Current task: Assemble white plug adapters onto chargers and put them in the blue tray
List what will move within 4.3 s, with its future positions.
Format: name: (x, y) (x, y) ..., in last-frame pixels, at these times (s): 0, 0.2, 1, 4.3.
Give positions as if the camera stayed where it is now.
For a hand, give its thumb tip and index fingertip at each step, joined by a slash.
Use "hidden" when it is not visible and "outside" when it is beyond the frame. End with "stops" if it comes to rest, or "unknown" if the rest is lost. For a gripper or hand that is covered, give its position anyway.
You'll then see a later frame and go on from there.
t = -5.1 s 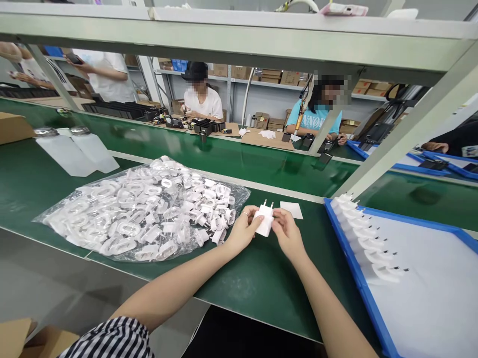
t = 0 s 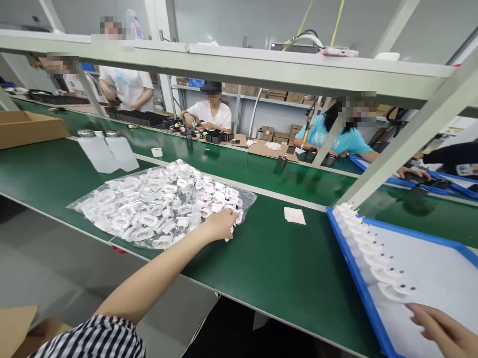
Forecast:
left hand: (231, 235)/(238, 218) (237, 219)/(242, 210) (267, 219)/(277, 217) unknown

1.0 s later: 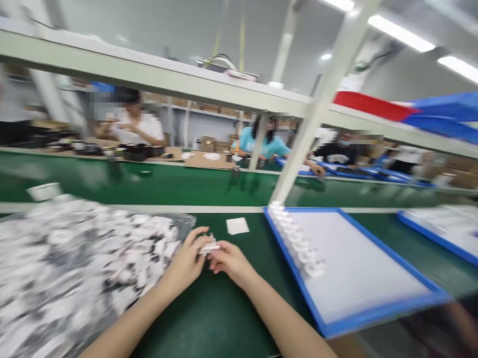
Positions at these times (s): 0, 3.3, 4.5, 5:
white charger body: (45, 192) (45, 192) (197, 215) (212, 255)
right hand: (211, 250)/(210, 250) (211, 248)/(211, 250) (215, 246)/(215, 241) (219, 248)/(217, 240)

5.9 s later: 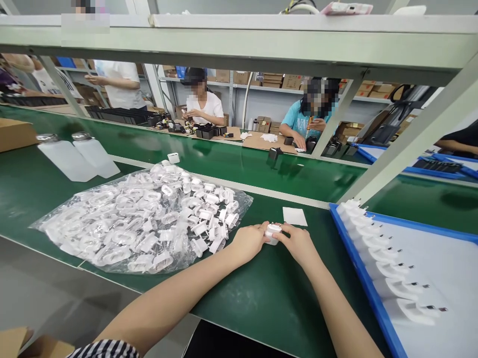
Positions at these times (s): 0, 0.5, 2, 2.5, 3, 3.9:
white charger body: (272, 237) (273, 238) (303, 235) stops
white two-pin plug cap: (273, 229) (274, 227) (305, 227) stops
white charger body: (173, 157) (173, 157) (173, 157) (173, 157) (173, 157) (246, 172)
white two-pin plug cap: hidden hidden hidden (227, 198) (227, 193) (266, 241)
left hand: (266, 237)/(268, 223) (269, 239)/(272, 222) (228, 205)/(233, 194) (221, 205)/(229, 200) (224, 198)/(222, 194) (247, 181)/(245, 173)
right hand: (274, 232)/(269, 228) (284, 232)/(277, 223) (284, 236)/(278, 226) (267, 245)/(262, 247) (266, 246)/(261, 250) (268, 242)/(264, 239)

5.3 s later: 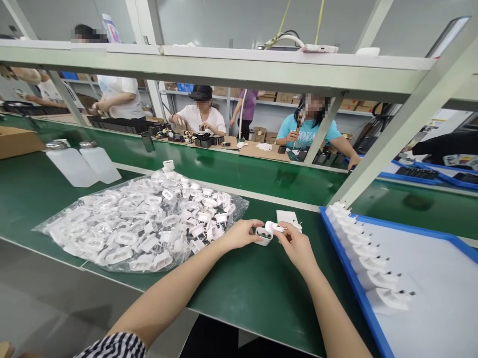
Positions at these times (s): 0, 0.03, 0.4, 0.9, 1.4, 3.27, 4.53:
white charger body: (263, 237) (263, 237) (264, 241) (265, 242) (267, 241) (272, 247) hidden
white two-pin plug cap: (273, 228) (272, 228) (269, 234) (270, 234) (271, 235) (266, 236) hidden
left hand: (262, 239)/(266, 226) (263, 240)/(266, 227) (265, 243)/(268, 224) (264, 243)/(269, 227) (264, 241)/(268, 227) (270, 241)/(268, 240) (275, 211)/(273, 197)
right hand: (276, 231)/(274, 228) (275, 231)/(273, 228) (272, 236)/(269, 234) (270, 235)/(268, 232) (270, 238)/(270, 238) (272, 246)/(278, 243) (296, 230)/(291, 240)

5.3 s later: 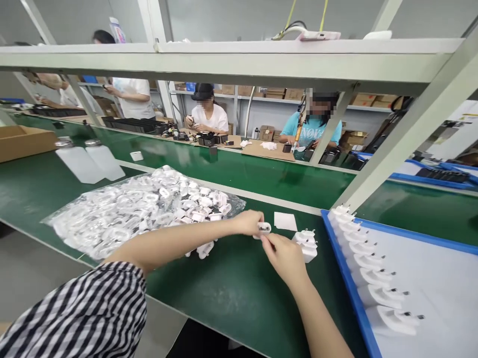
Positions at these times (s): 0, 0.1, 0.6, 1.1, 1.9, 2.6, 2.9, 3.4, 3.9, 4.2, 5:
white charger body: (263, 229) (257, 246) (247, 260) (247, 260) (253, 253) (253, 252) (251, 254) (254, 254) (304, 264) (302, 256) (310, 260)
white two-pin plug cap: hidden hidden (218, 210) (249, 252) (255, 244) (253, 244) (252, 245) (255, 246) (307, 258) (304, 247) (314, 254)
left hand: (263, 235)/(262, 224) (258, 254)/(257, 236) (217, 212)/(218, 214) (245, 240)/(246, 236) (252, 253)/(255, 239) (249, 259)/(248, 250) (249, 255)/(252, 247) (254, 257)/(255, 247) (307, 277)/(298, 233) (310, 271)/(310, 236) (203, 212)/(209, 214)
right hand: (265, 236)/(267, 247) (265, 237)/(266, 247) (265, 237)/(263, 239) (254, 251)/(250, 247) (259, 248)/(255, 242) (258, 253)/(258, 254) (258, 253)/(257, 254) (268, 241)/(266, 237) (330, 219)/(316, 223) (303, 224)/(294, 229) (247, 244)/(248, 253)

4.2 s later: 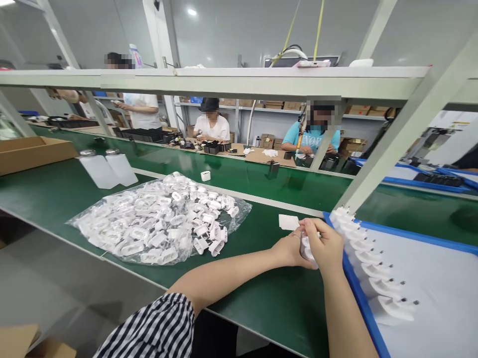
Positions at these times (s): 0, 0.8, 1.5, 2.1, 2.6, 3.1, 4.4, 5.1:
white two-pin plug cap: (308, 244) (317, 250) stops
white charger body: (205, 175) (205, 175) (205, 175) (243, 180) (259, 205) (255, 232) (255, 239) (317, 263)
white two-pin plug cap: hidden hidden (270, 239) (271, 235) (273, 230) (263, 231) (263, 236) (315, 263)
left hand: (314, 266)/(313, 235) (213, 214)/(219, 215) (265, 225)/(266, 226) (242, 185)/(240, 180) (256, 209)/(259, 203) (257, 240)/(262, 225) (261, 246)/(254, 243) (325, 286)/(298, 231)
right hand: (307, 219)/(299, 224) (256, 241)/(256, 250) (264, 226)/(260, 226) (270, 238)/(264, 232) (273, 231)/(273, 229) (265, 233)/(262, 230) (265, 240)/(263, 239) (345, 219)/(327, 220)

